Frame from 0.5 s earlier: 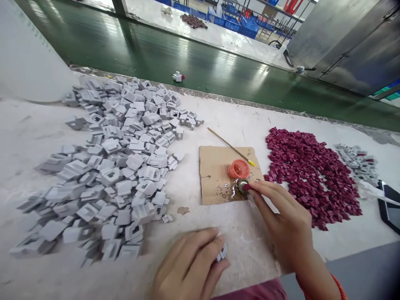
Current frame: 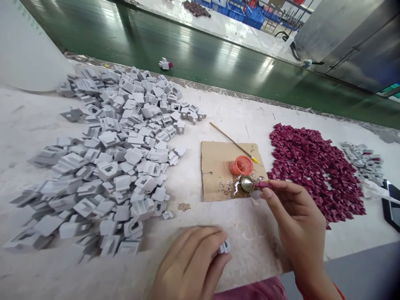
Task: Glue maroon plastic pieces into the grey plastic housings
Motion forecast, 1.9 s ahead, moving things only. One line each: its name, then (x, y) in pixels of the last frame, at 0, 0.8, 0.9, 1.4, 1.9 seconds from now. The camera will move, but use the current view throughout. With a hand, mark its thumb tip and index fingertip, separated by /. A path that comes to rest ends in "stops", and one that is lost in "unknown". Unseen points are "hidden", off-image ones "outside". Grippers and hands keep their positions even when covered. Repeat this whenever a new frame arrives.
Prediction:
grey plastic housing: (224, 246) (222, 239) stops
maroon plastic piece: (262, 184) (261, 182) (261, 182) (258, 183) (232, 238)
left hand: (219, 250)/(226, 238) (218, 245)/(222, 229) (217, 244)/(222, 229) (213, 243)/(223, 232) (211, 243)/(220, 234)
right hand: (265, 192)/(268, 183) (266, 189)/(269, 175) (267, 189)/(267, 179) (265, 193)/(263, 182) (242, 247)/(234, 239)

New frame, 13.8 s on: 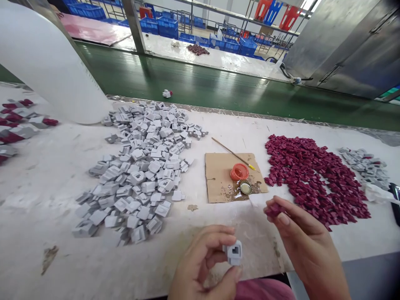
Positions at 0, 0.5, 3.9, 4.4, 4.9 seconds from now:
grey plastic housing: (234, 253) (227, 251) (191, 98) stops
maroon plastic piece: (273, 210) (251, 188) (126, 79) stops
maroon plastic piece: hidden hidden (273, 206) (245, 186) (255, 192)
left hand: (238, 270)/(236, 248) (228, 259)/(231, 243) unknown
right hand: (276, 214)/(277, 199) (257, 191)/(247, 187) (277, 211)/(273, 198) (252, 189)/(245, 186) (260, 201)/(257, 195)

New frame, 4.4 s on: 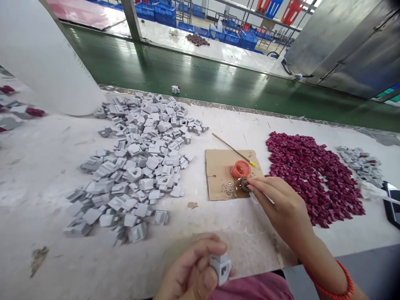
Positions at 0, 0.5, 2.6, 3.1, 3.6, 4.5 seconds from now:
grey plastic housing: hidden (222, 260) (231, 84) (208, 86) stops
maroon plastic piece: (246, 183) (257, 190) hidden hidden hidden hidden
grey plastic housing: (177, 192) (177, 192) hidden (193, 196) (204, 212) (226, 243)
maroon plastic piece: hidden hidden hidden (298, 200) (259, 189) (233, 234)
right hand: (254, 187)/(247, 183) (263, 199)/(260, 193) unknown

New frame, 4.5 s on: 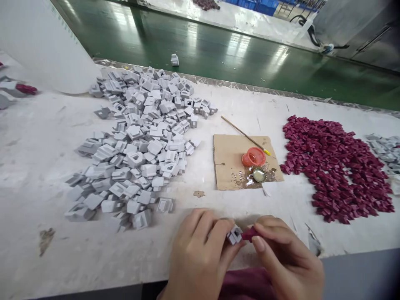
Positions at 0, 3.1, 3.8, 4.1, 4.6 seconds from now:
grey plastic housing: (234, 235) (219, 38) stops
maroon plastic piece: (249, 234) (226, 39) stops
grey plastic housing: (165, 205) (242, 248) (236, 236) (234, 232) (236, 226)
maroon plastic piece: hidden (292, 202) (290, 188) (274, 174) (271, 184)
left hand: (238, 235)/(234, 230) (246, 247)/(240, 237) unknown
right hand: (255, 239)/(255, 234) (298, 203)/(293, 187) (291, 192)/(295, 182) (279, 179)/(276, 171) (278, 193)/(276, 186)

